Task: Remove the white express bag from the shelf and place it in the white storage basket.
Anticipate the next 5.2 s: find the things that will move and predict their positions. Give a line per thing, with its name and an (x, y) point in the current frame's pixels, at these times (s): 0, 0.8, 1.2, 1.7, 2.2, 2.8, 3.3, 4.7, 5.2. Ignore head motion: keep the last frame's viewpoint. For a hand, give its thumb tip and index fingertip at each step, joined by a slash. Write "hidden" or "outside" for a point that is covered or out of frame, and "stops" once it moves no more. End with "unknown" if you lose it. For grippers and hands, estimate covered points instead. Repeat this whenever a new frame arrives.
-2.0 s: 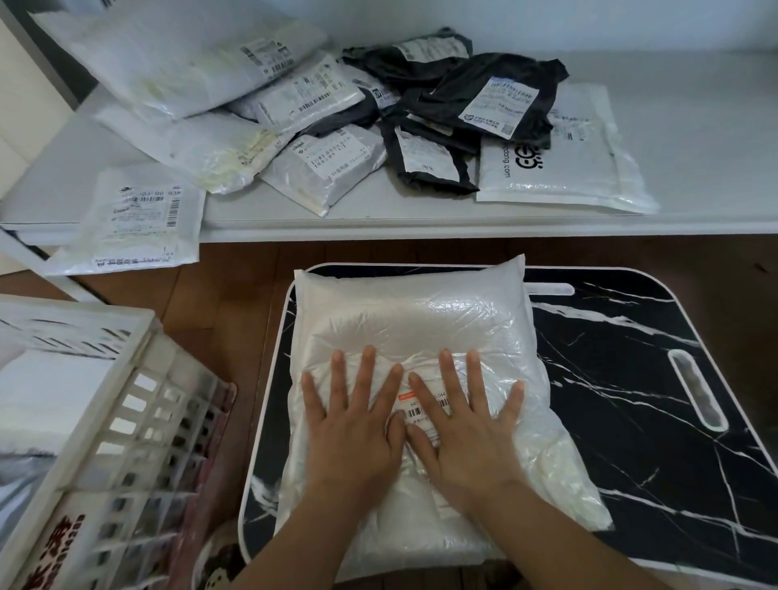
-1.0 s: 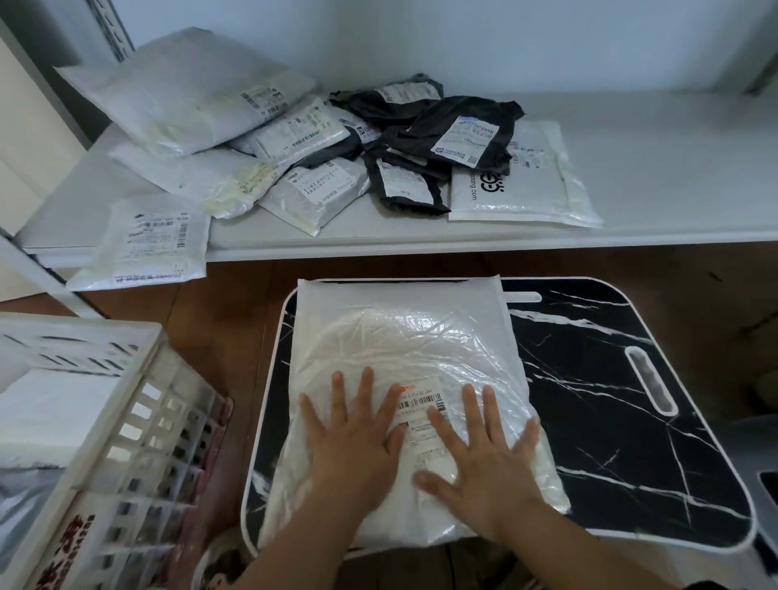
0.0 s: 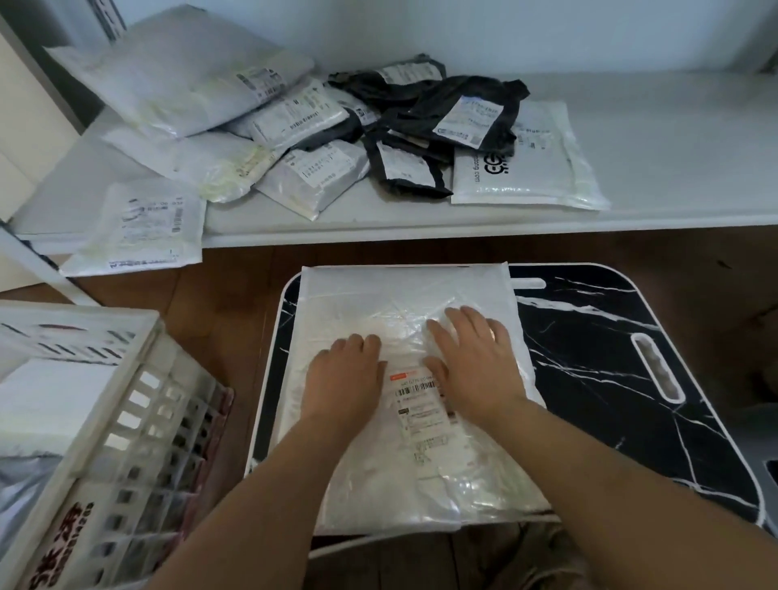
large white plastic mailer with red-marked label: (411, 395) (405, 360) (408, 359) (411, 365) (415, 400) (411, 403) (418, 409) outside (3, 494)
left hand: (387, 347)/(379, 330) (387, 311)/(383, 284) (391, 306)/(383, 275) (377, 314)/(359, 281) (402, 413)/(390, 363) (392, 482)/(360, 381) (363, 478)/(288, 396) outside outside
right hand: (427, 353)/(433, 323) (392, 318)/(395, 286) (398, 318)/(403, 285) (431, 313)/(450, 279) (419, 432)/(430, 402) (448, 511)/(446, 398) (494, 461)/(561, 413) outside (21, 430)/(67, 390)

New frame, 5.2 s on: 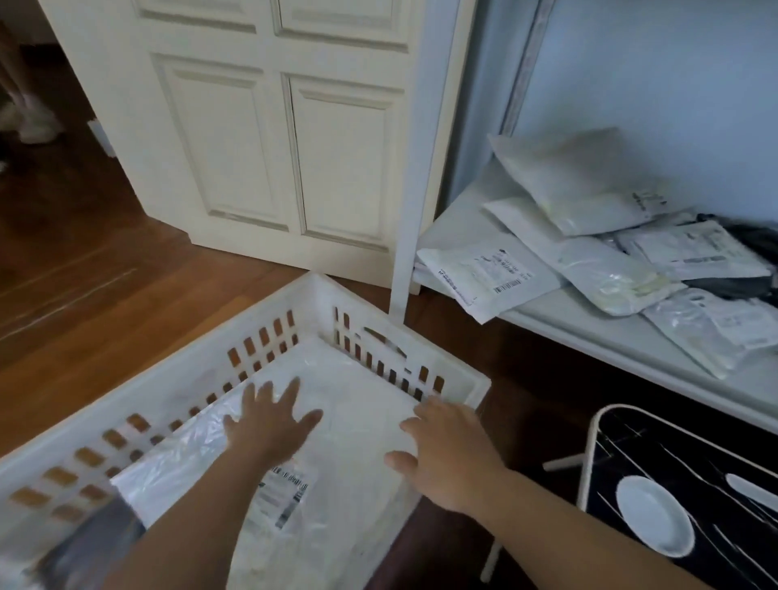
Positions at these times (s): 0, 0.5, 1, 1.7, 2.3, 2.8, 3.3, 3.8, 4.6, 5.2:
large white plastic mailer with red-marked label: (298, 468) (249, 467) (272, 395) stops
white bubble mailer with red Chinese lettering: (583, 180) (583, 180) (583, 180) (597, 180) outside outside outside outside outside outside
left hand: (322, 410)/(295, 372) (375, 508)/(359, 424) (510, 253)/(504, 262) (610, 205)/(597, 206) outside outside outside (738, 567)/(690, 506) (663, 583)/(561, 517) outside
right hand: (381, 446)/(399, 417) (388, 438)/(392, 399) (603, 446)/(616, 421) (724, 386)/(729, 348) outside outside outside outside outside outside

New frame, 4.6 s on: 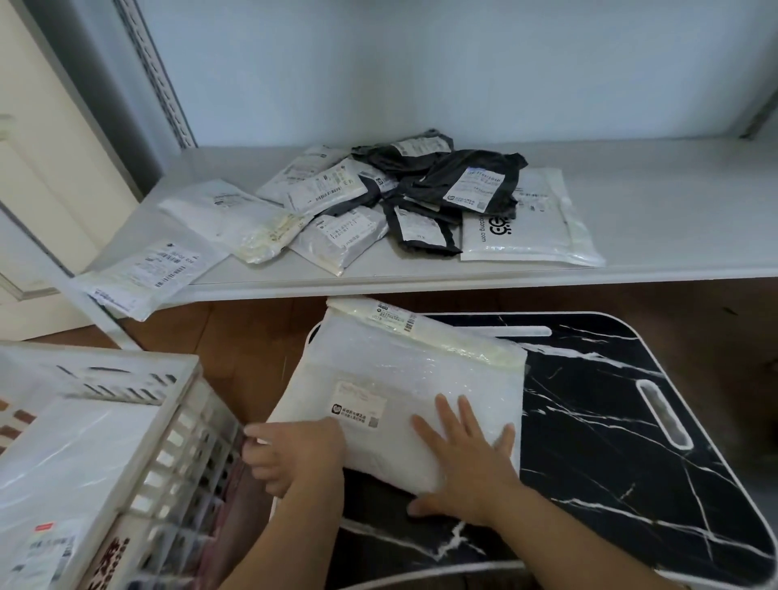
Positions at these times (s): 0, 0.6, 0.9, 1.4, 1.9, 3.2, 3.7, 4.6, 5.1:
white bubble mailer with red Chinese lettering: (407, 401) (431, 455) (429, 450) (430, 437) (430, 431) (427, 466) (431, 419) (437, 432) (138, 337)
left hand: (321, 427)/(254, 427) (416, 411)/(403, 366) (419, 412)/(412, 386) (418, 414)/(415, 388) (409, 403)/(399, 373) (403, 479)/(402, 448) (396, 468)/(384, 413) (390, 484)/(431, 414) (135, 366)/(143, 339)
right hand: (407, 503)/(413, 411) (454, 407)/(460, 395) (425, 410)/(430, 379) (426, 415)/(430, 385) (416, 398)/(422, 358) (437, 540)/(445, 476) (459, 479)/(461, 424) (517, 415)/(525, 413) (364, 324)/(430, 254)

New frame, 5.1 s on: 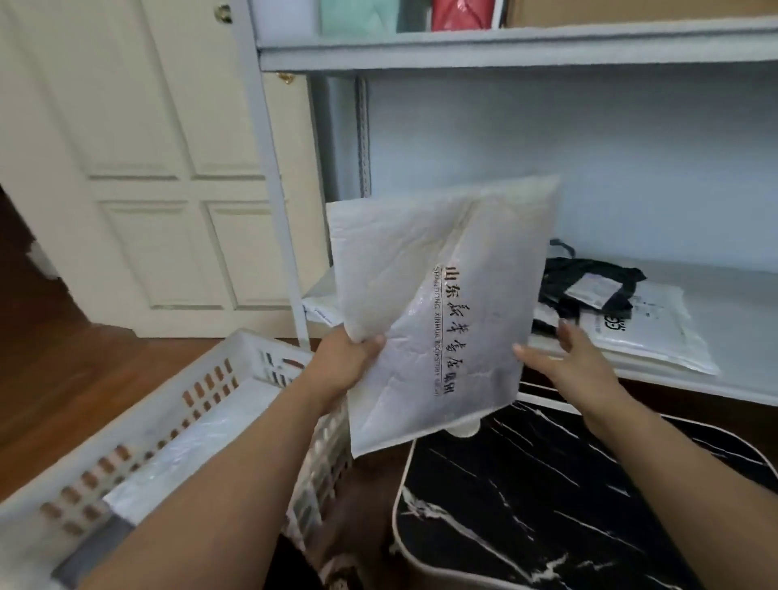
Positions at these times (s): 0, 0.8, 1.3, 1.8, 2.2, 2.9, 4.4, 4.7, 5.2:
white bubble mailer with red Chinese lettering: (440, 310) (268, 422) (244, 482) (222, 508) (219, 509) (221, 443) stops
small white mailer with barcode label: (322, 302) (322, 302) (322, 302) (322, 302) (322, 302) (347, 299) (511, 480) stops
left hand: (385, 339)/(388, 327) (151, 434)/(161, 417) (159, 423)/(168, 416) (285, 464)/(263, 430) (276, 471)/(257, 438) (348, 303)/(339, 302) (509, 462)/(504, 445) (510, 464)/(508, 443) (508, 466)/(503, 451)
right hand: (509, 345)/(552, 317) (289, 400)/(290, 384) (267, 440)/(282, 430) (272, 433)/(281, 412) (274, 423)/(280, 406) (401, 352)/(411, 346) (515, 464)/(523, 445) (514, 468)/(518, 447) (510, 471)/(514, 457)

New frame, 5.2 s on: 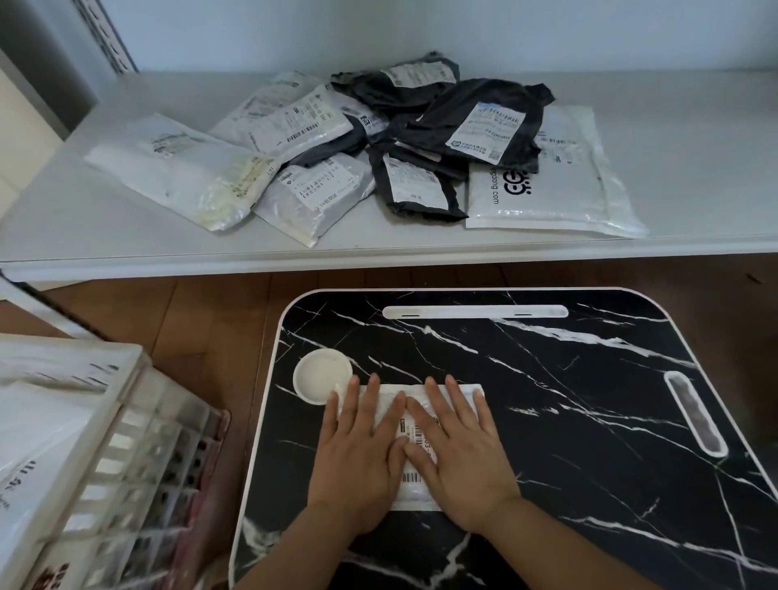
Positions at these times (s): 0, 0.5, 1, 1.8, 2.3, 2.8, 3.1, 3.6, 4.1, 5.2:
small white mailer with barcode label: (411, 445) (409, 446) (415, 442) (17, 396) (77, 464) (113, 441) (101, 429) (80, 411) stops
medium white padded mailer with yellowish tape: (185, 170) (185, 170) (185, 170) (185, 170) (185, 170) (185, 170) (185, 170) (179, 170) (195, 152) (422, 443)
left hand: (401, 434)/(396, 402) (405, 488)/(371, 415) (405, 492)/(375, 390) outside (65, 496)/(52, 467) (41, 501)/(49, 498) (31, 386)/(47, 382) (200, 197)/(207, 201) (200, 159)/(201, 181) (247, 405)/(272, 380)
right hand: (404, 440)/(410, 406) (423, 486)/(441, 396) (436, 485)/(464, 394) (68, 410)/(102, 354) (60, 475)/(62, 421) (79, 459)/(78, 424) (149, 407)/(156, 350) (330, 318)/(343, 269) (399, 326)/(412, 272) (612, 424)/(562, 426)

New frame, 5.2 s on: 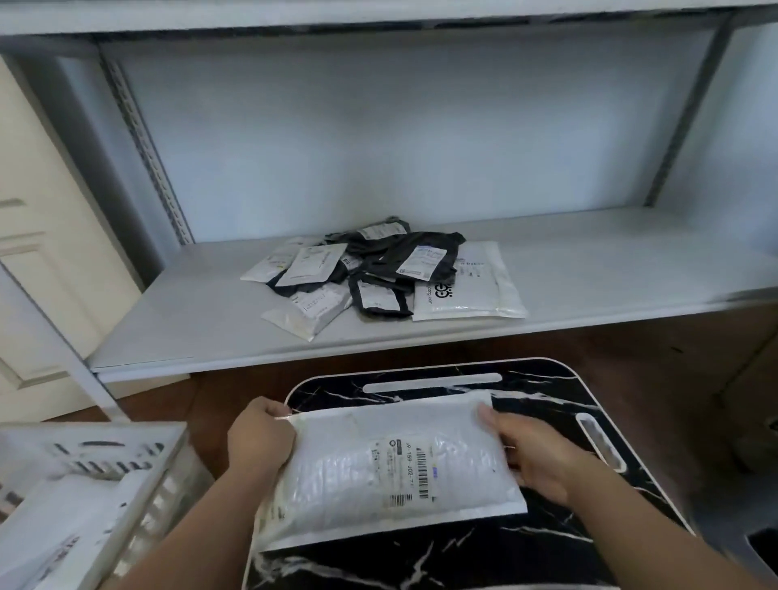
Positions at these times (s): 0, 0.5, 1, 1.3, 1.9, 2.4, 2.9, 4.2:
medium white padded mailer with yellowish tape: (389, 468) (392, 467) (404, 473) (404, 477) (407, 476) (402, 479) stops
left hand: (272, 430)/(288, 415) (360, 436)/(354, 414) (386, 465)/(378, 447) (388, 468)/(379, 448) (389, 466)/(379, 447) (391, 475)/(378, 449) (398, 477)/(379, 451) (329, 482)/(318, 481)
right hand: (474, 408)/(464, 427) (432, 433)/(449, 421) (390, 471)/(386, 435) (390, 472)/(387, 439) (392, 472)/(388, 439) (399, 482)/(390, 447) (413, 493)/(405, 444) (421, 515)/(428, 436)

